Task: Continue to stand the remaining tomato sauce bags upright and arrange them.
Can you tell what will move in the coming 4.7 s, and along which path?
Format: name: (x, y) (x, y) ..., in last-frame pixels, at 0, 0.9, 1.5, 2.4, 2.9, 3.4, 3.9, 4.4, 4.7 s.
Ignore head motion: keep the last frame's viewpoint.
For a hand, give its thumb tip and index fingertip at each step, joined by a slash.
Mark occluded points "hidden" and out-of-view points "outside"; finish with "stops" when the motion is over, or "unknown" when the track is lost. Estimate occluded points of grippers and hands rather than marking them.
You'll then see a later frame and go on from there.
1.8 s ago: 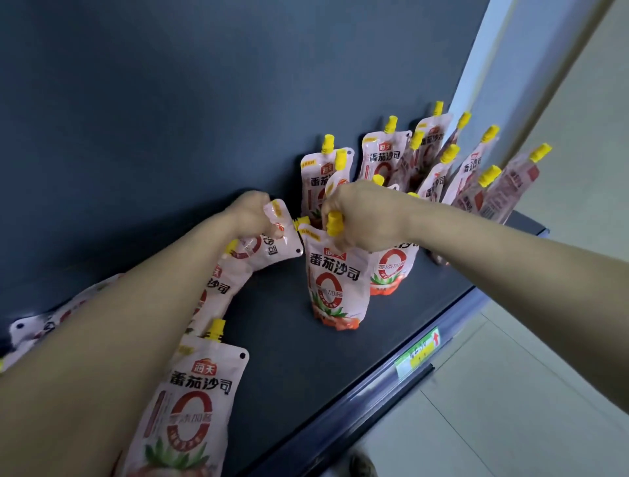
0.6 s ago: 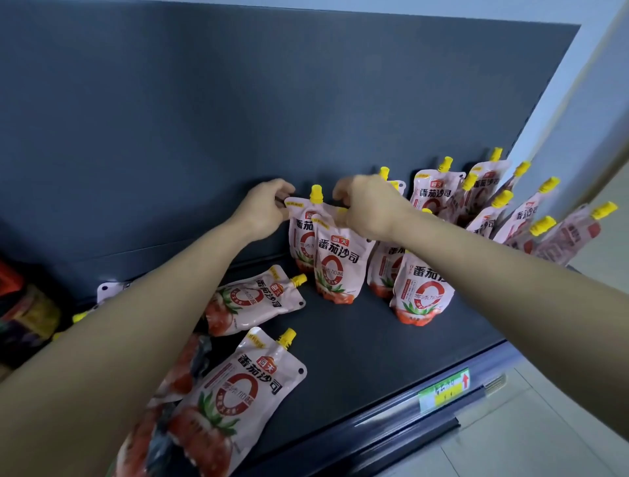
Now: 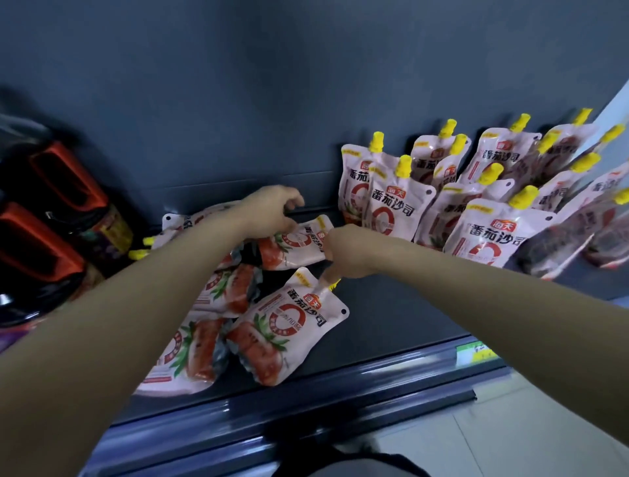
pink tomato sauce pouch: (287, 325) (295, 309) (408, 246) (407, 236) stops
pink tomato sauce pouch: (293, 244) (300, 245) (316, 241) (428, 283) stops
left hand: (298, 227)/(303, 203) (311, 240)/(308, 235) (314, 222)/(319, 211) (425, 276)/(435, 277) (408, 248)/(402, 189) (189, 327)/(158, 260) (116, 368)/(90, 323) (159, 311)/(143, 278) (180, 298)/(147, 286)
right hand: (319, 283)/(340, 271) (329, 274)/(321, 260) (417, 200)/(407, 193) (481, 192)/(456, 181) (475, 194)/(447, 170) (297, 206)/(274, 199) (176, 256)/(149, 254) (190, 248)/(175, 235) (178, 261)/(169, 235)

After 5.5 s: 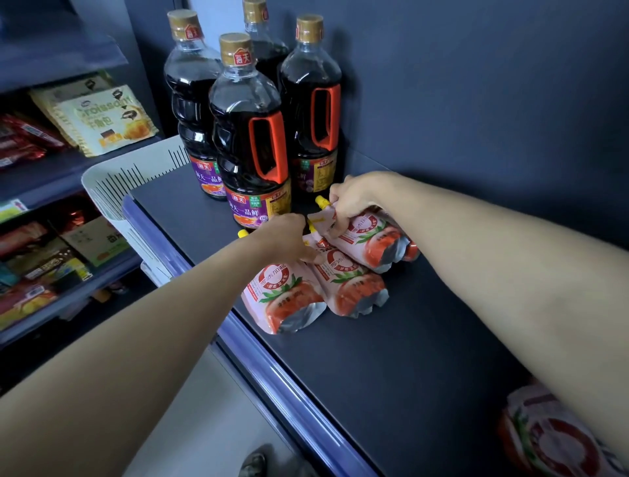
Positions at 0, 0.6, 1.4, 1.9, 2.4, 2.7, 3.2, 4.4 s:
pink tomato sauce pouch: (364, 236) (400, 239) (492, 250) (526, 246) (520, 231) stops
pink tomato sauce pouch: (346, 278) (343, 273) (394, 309) (424, 308) (483, 283) (480, 289) (465, 295) (465, 295)
pink tomato sauce pouch: (408, 251) (408, 251) (408, 251) (408, 251) (408, 251) (408, 251) (408, 251) (379, 229)
left hand: (322, 257)/(302, 231) (315, 245)/(300, 244) (379, 249)/(381, 247) (450, 256)/(450, 255) (500, 243)/(505, 249) (497, 262)/(499, 262) (377, 167)/(391, 124) (271, 258)/(227, 259)
right hand: (332, 238)/(339, 209) (386, 209)/(387, 193) (547, 218)/(524, 207) (568, 219)/(562, 190) (621, 231)/(614, 200) (616, 226)/(606, 199) (487, 162)/(479, 140) (354, 238)/(344, 200)

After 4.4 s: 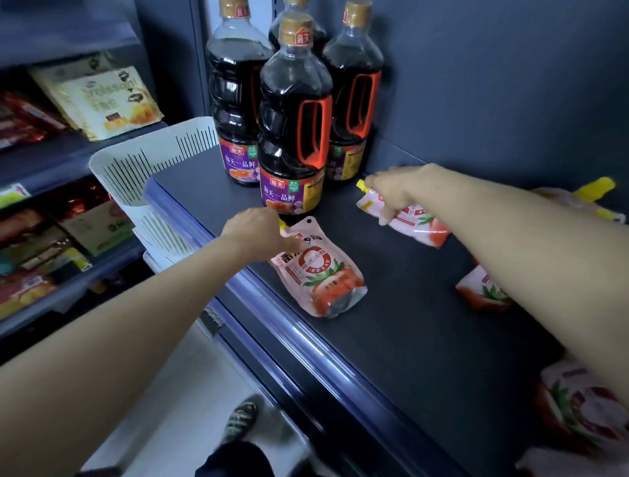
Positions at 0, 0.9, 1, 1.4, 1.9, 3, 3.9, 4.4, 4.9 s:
pink tomato sauce pouch: (408, 216) (420, 208) (427, 204) (427, 249) (471, 290) (550, 299) (550, 299) hidden hidden
pink tomato sauce pouch: (316, 268) (341, 259) (342, 248) (344, 242) (384, 288) (430, 319) stops
left hand: (308, 244)/(266, 244) (336, 221)/(319, 210) (343, 209)/(324, 197) (355, 213)/(340, 193) (391, 268)/(384, 243) outside unknown
right hand: (384, 225)/(371, 189) (367, 197)/(390, 177) (383, 185)/(404, 169) (458, 212)/(461, 210) (508, 244)/(501, 245) outside unknown

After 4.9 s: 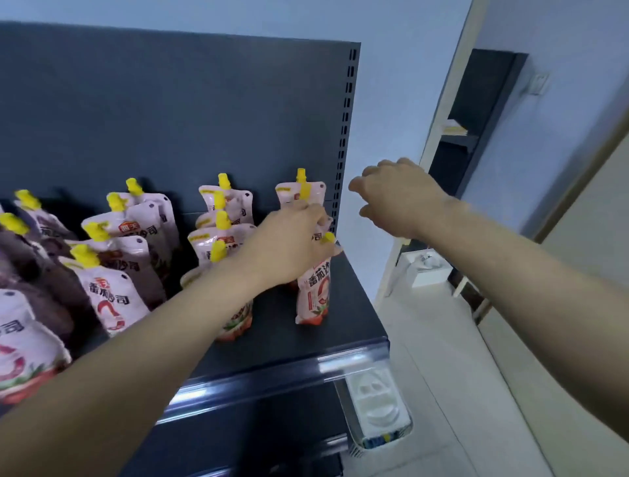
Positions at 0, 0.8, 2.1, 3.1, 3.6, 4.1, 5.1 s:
pink tomato sauce pouch: (314, 287) (319, 292) (340, 304) (333, 308) stops
pink tomato sauce pouch: (294, 245) (305, 232) (326, 247) (325, 248) (326, 250) (326, 252) (316, 259)
pink tomato sauce pouch: (301, 211) (301, 211) (301, 211) (301, 211) (301, 211) (308, 213) (317, 210)
left hand: (338, 243)/(325, 227) (316, 270)/(311, 272) (331, 290)/(325, 286) (318, 294)/(313, 292) (303, 234)/(299, 224) (311, 241)/(304, 244) (310, 222)/(306, 225)
right hand: (366, 195)/(358, 187) (323, 222)/(314, 208) (334, 237)/(334, 243) (327, 241)/(323, 244) (350, 205)/(347, 199) (312, 205)/(318, 205) (335, 186)/(331, 194)

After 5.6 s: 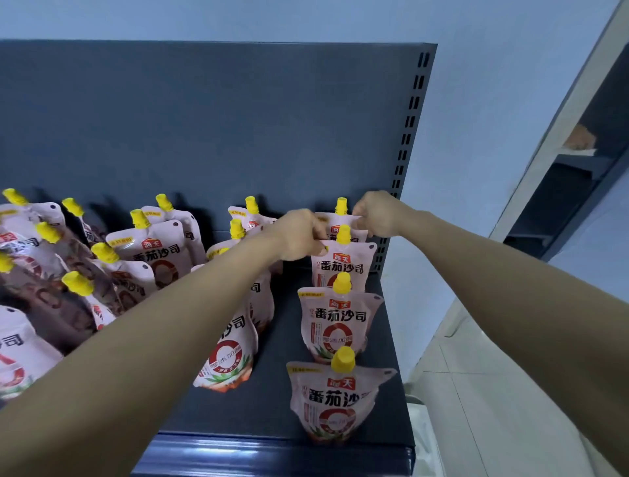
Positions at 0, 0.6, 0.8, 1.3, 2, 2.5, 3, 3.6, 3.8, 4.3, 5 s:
pink tomato sauce pouch: (343, 262) (344, 261) (342, 262) (323, 268) stops
pink tomato sauce pouch: (341, 222) (344, 224) (344, 223) (335, 226) (321, 231) stops
pink tomato sauce pouch: (226, 352) (226, 352) (226, 352) (226, 352) (215, 369) (210, 382) (207, 384) (204, 385) stops
pink tomato sauce pouch: (258, 295) (258, 295) (258, 295) (258, 295) (213, 297) (209, 306) (204, 310) (214, 305) (221, 303) (195, 313) (221, 309)
left hand: (325, 250)/(324, 249) (325, 250)/(321, 254) (323, 245)/(324, 244) (236, 238)/(234, 231) (189, 348)/(167, 350) (182, 358)/(193, 351) (181, 363)/(172, 364) (180, 361)/(137, 367) (177, 363)/(137, 372) (178, 295)/(179, 285) (196, 300)/(171, 303)
right hand: (357, 224)/(373, 224) (367, 223)/(380, 227) (369, 212)/(378, 217) (274, 235)/(273, 226) (240, 275)/(250, 271) (231, 283)/(241, 277) (222, 295)/(238, 287) (240, 293)/(238, 283) (236, 289)/(240, 280) (261, 253)/(260, 247) (234, 245)/(246, 236)

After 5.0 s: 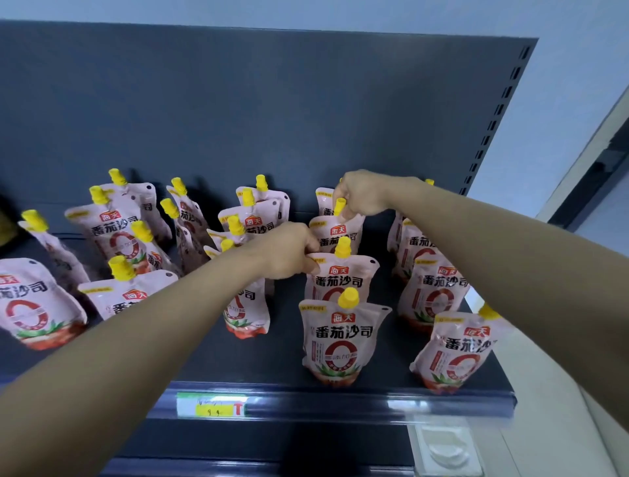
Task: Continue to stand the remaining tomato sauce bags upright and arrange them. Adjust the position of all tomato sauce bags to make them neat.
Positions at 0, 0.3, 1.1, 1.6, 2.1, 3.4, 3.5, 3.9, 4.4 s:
pink tomato sauce pouch: (336, 232) (343, 233) (343, 234) (344, 233) (345, 233) (294, 242) stops
pink tomato sauce pouch: (327, 200) (327, 200) (339, 202) (341, 204) (339, 205) (343, 200) stops
pink tomato sauce pouch: (244, 300) (244, 300) (244, 300) (244, 300) (244, 300) (244, 300) (244, 294) (241, 306) (231, 339)
pink tomato sauce pouch: (234, 242) (234, 242) (234, 242) (234, 242) (234, 242) (234, 242) (252, 244) (245, 243) (239, 252)
left hand: (320, 268)/(305, 270) (322, 268)/(305, 271) (328, 271)/(306, 276) (326, 226)/(321, 220) (326, 231)/(315, 230) (195, 234)/(221, 235) (203, 262)/(218, 258) (223, 287)/(188, 281) (210, 317)/(168, 303)
right hand: (339, 221)/(344, 214) (341, 222)/(335, 215) (369, 196)/(348, 199) (357, 203)/(362, 195) (357, 199)/(361, 199) (263, 232)/(258, 222) (254, 242)/(253, 237) (261, 242)/(259, 245) (256, 241)/(261, 242)

